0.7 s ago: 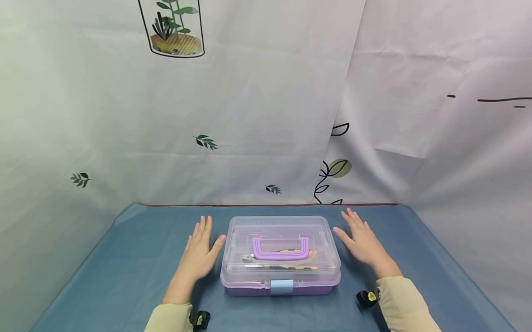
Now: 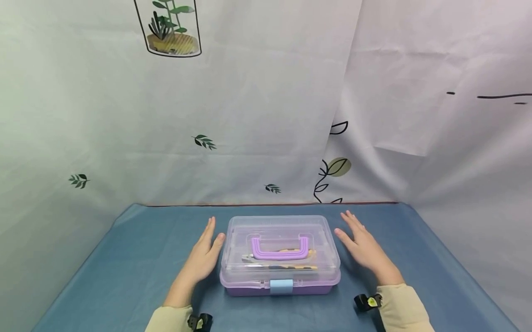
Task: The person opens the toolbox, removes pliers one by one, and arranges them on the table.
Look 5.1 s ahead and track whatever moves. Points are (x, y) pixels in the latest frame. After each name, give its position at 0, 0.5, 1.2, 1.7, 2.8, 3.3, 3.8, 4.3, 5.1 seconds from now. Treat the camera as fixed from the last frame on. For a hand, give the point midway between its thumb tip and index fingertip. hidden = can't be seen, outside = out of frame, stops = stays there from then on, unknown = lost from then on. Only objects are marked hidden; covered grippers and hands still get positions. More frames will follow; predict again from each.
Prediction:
left hand: (212, 227) (220, 230) (225, 235) stops
right hand: (337, 224) (335, 223) (327, 231) (321, 241) (302, 274) (295, 288) (294, 297) (289, 301) (281, 297)

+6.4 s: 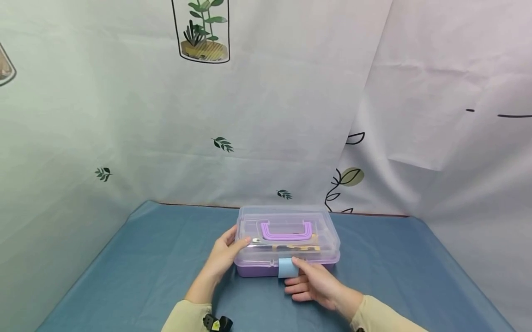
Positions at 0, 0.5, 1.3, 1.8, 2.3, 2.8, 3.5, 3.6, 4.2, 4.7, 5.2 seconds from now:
right hand: (287, 269) (291, 280) (294, 284) (294, 289) (298, 289) (289, 289) (310, 249) (313, 247) (326, 236) (322, 248) (321, 255)

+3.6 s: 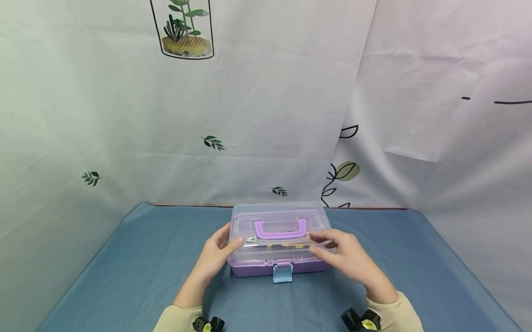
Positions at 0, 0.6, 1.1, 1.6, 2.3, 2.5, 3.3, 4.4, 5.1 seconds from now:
left hand: (232, 233) (235, 239) (237, 242) (236, 243) (234, 249) (233, 250) (232, 249) (228, 237) (227, 231)
right hand: (306, 245) (320, 233) (317, 245) (316, 253) (319, 253) (320, 253) (321, 250) (328, 237) (330, 232)

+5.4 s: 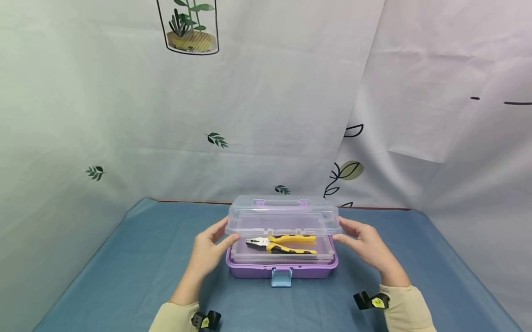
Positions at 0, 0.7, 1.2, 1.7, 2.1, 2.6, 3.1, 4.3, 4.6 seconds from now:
left hand: (229, 227) (227, 227) (228, 224) (228, 220) (230, 218) (229, 212) (229, 207) (231, 199) (231, 198)
right hand: (333, 229) (333, 232) (331, 224) (331, 222) (331, 219) (331, 214) (331, 209) (329, 200) (330, 199)

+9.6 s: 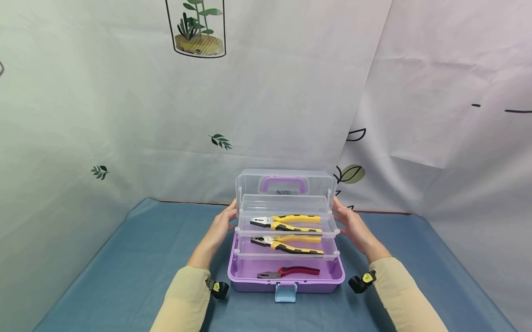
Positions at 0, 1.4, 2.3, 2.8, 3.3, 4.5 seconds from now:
right hand: (334, 202) (332, 200) (330, 203) (329, 204) (324, 205) (322, 216)

